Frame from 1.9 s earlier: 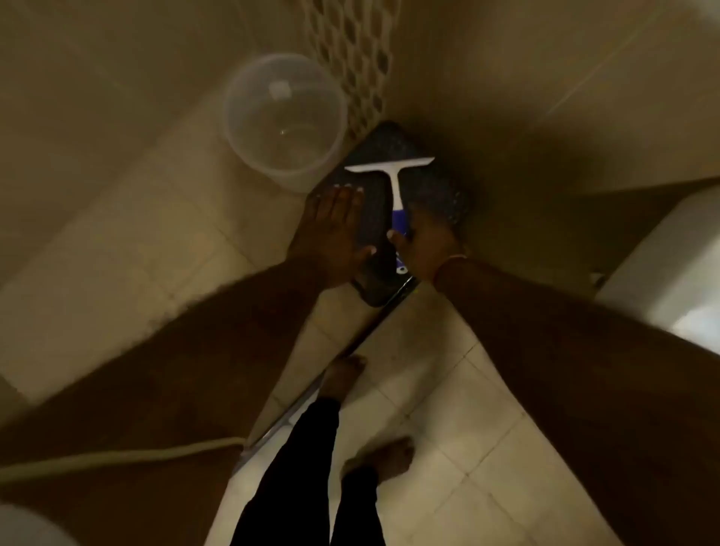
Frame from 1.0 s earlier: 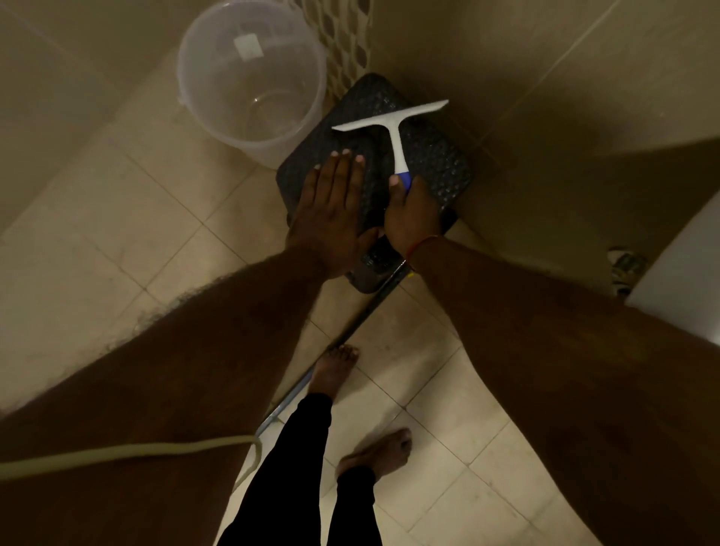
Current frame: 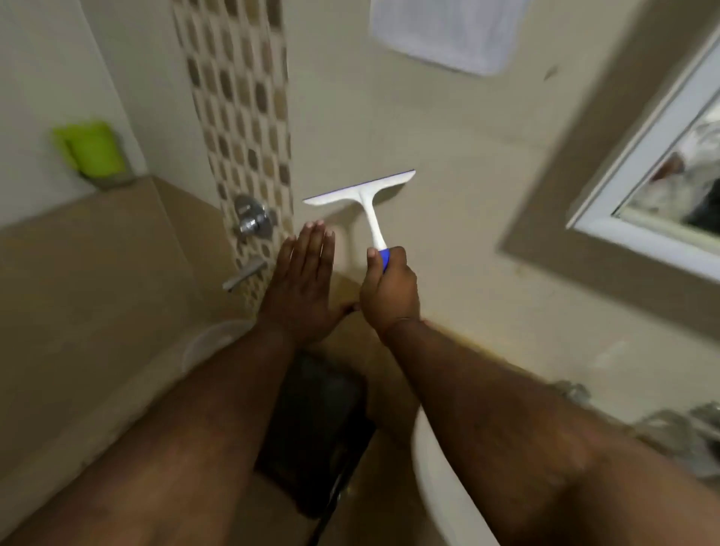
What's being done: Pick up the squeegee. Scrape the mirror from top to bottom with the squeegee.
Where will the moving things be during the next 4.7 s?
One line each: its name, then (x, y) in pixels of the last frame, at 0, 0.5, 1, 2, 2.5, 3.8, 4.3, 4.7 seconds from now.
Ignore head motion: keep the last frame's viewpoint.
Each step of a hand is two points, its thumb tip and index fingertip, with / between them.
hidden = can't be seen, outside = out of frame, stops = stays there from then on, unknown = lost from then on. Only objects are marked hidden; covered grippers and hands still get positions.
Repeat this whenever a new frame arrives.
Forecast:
white squeegee with blue grip: (374, 223) hidden hidden hidden hidden outside outside outside
left hand: (360, 294)/(325, 233) outside unknown
right hand: (374, 251)/(380, 267) outside unknown

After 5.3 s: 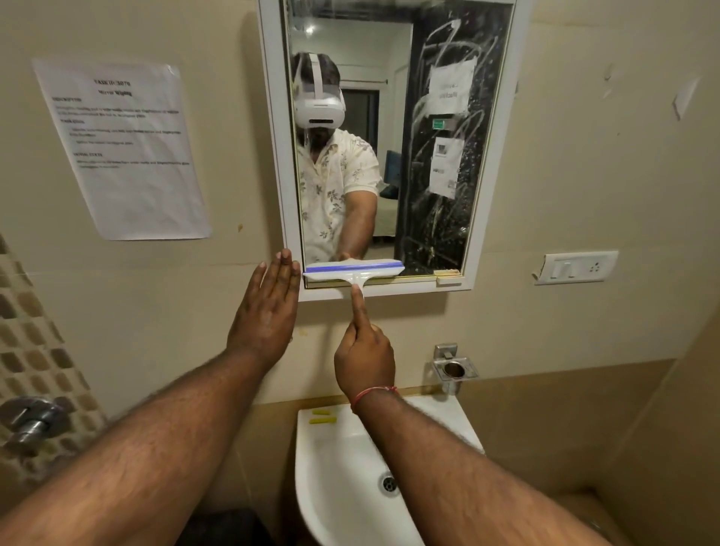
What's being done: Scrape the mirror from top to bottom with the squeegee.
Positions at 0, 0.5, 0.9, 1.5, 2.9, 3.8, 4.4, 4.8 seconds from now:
white squeegee with blue grip: (357, 284) (357, 286) (405, 169) (484, 1) (470, 52) (442, 204) (433, 271) (430, 287)
left hand: (277, 324)/(289, 260) (278, 324)/(279, 232) (306, 221)/(283, 87) (286, 179)/(253, 41) (300, 231)/(271, 96) (301, 299)/(292, 187) (296, 324)/(297, 232) (303, 341)/(298, 246)
right hand: (352, 327)/(358, 282) (358, 309)/(356, 275) (412, 195)/(408, 154) (480, 5)/outside (462, 64)/(473, 25) (440, 227)/(450, 191) (431, 295)/(440, 264) (430, 307)/(435, 279)

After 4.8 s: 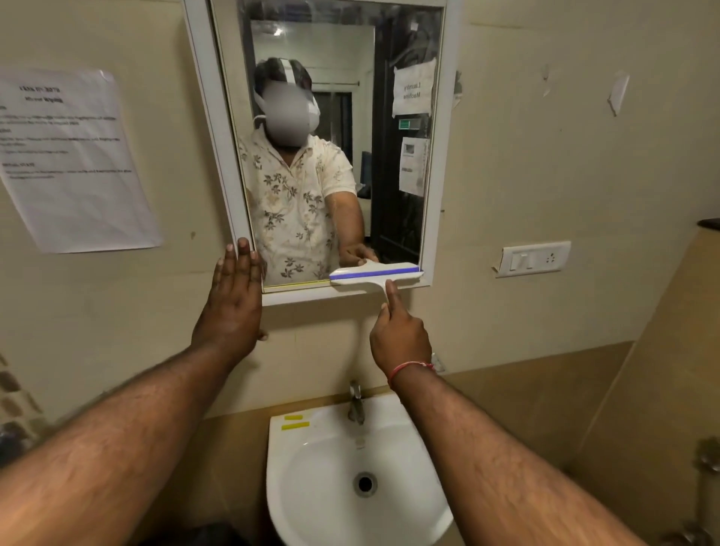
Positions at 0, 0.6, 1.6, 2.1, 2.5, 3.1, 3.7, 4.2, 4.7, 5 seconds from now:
white squeegee with blue grip: (385, 286) (381, 357) (356, 276) (334, 42) outside outside (338, 21) (338, 29) (333, 180) (343, 255)
left hand: (262, 347)/(249, 251) (276, 430)/(258, 340) (286, 357)/(258, 266) (244, 139)/outside (226, 146)/outside (226, 146)/outside (233, 153)/(190, 5) (241, 165)/(199, 24) (238, 236)/(213, 127) (230, 277)/(229, 186)
right hand: (385, 306)/(390, 277) (385, 374)/(383, 345) (362, 305)/(362, 268) (331, 46)/(337, 11) outside outside (328, 26)/outside (330, 33)/outside (332, 204)/(342, 160) (344, 278)/(352, 242)

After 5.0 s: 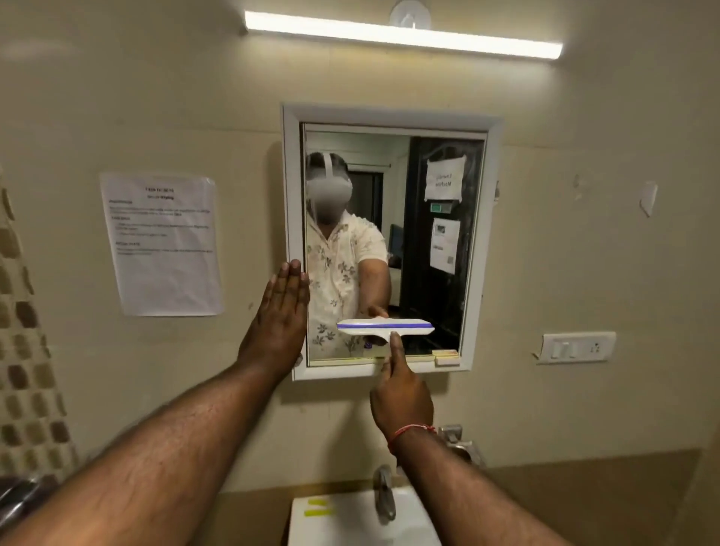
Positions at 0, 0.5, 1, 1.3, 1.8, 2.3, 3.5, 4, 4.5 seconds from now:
white squeegee with blue grip: (389, 339) (389, 368) (376, 230) (373, 143) (368, 145) (364, 154) (355, 217) (355, 309) (357, 368)
left hand: (282, 351)/(295, 272) (264, 355)/(297, 300) (295, 273)/(279, 171) (302, 234)/(285, 130) (299, 245)/(279, 136) (301, 251)/(278, 134) (293, 273)/(286, 183) (289, 322)/(290, 241) (294, 354)/(293, 274)
right hand: (389, 361)/(399, 327) (388, 384)/(394, 358) (375, 239)/(374, 217) (369, 133)/(373, 111) (365, 140)/(370, 112) (363, 150)/(369, 122) (353, 247)/(358, 197) (355, 347)/(359, 297) (361, 408)/(364, 358)

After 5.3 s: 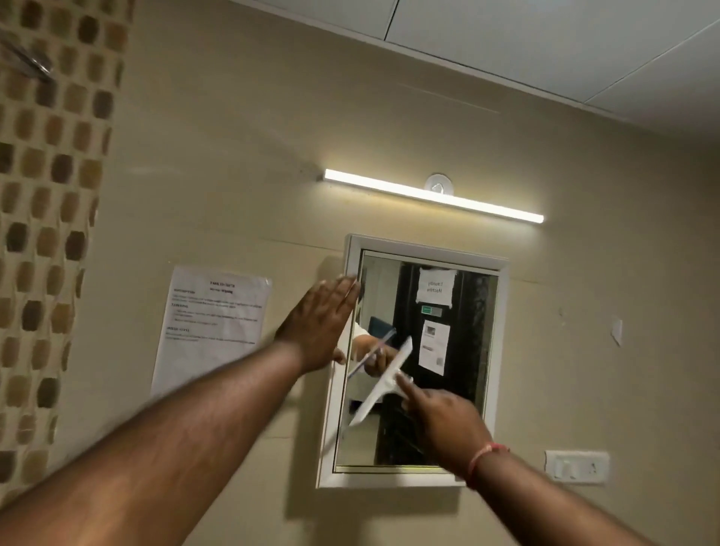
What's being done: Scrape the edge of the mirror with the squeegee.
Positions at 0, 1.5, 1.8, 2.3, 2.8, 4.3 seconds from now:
white squeegee with blue grip: (388, 384) (392, 307) (397, 307) (396, 308) (409, 307) (514, 323)
left hand: (352, 356)/(353, 277) (349, 325)/(362, 236) (343, 321)/(365, 234) (354, 319)/(367, 243) (351, 325)/(366, 259) (391, 335)/(358, 286)
right hand: (408, 403)/(398, 364) (381, 307)/(363, 289) (382, 305)/(365, 291) (379, 307)/(363, 292) (402, 307)/(384, 290) (517, 326)/(486, 305)

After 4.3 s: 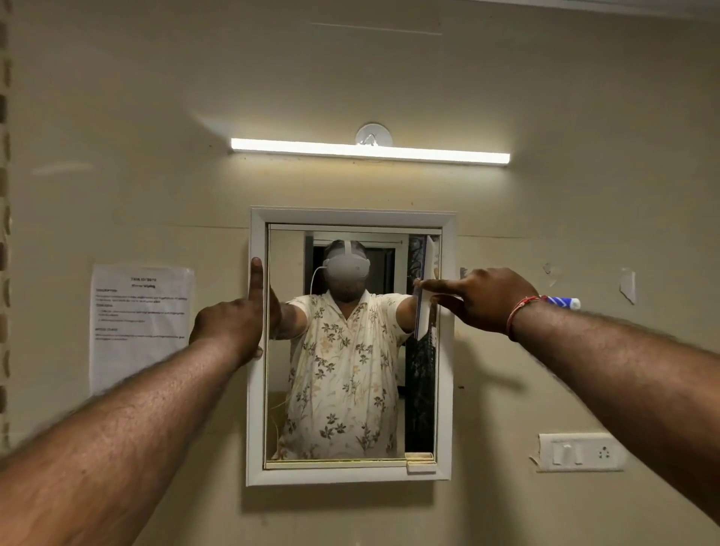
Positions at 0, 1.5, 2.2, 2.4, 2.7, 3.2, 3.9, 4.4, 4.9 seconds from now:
white squeegee with blue grip: (444, 289) (284, 360) (283, 360) (284, 361) (284, 360) (286, 363) (332, 368) (420, 376) (439, 377)
left hand: (300, 317)/(260, 265) (252, 385)/(251, 296) (253, 402)/(253, 307) (252, 401)/(253, 309) (252, 404)/(254, 311) (251, 411)/(256, 315) (254, 415)/(260, 321) (257, 414)/(262, 324) (255, 417)/(265, 327)
right hand: (440, 292)/(417, 271) (275, 371)/(257, 347) (269, 370)/(255, 344) (271, 372)/(255, 346) (274, 369)/(259, 344) (274, 369)/(263, 345) (323, 380)/(307, 356) (416, 391)/(397, 358) (434, 389)/(417, 359)

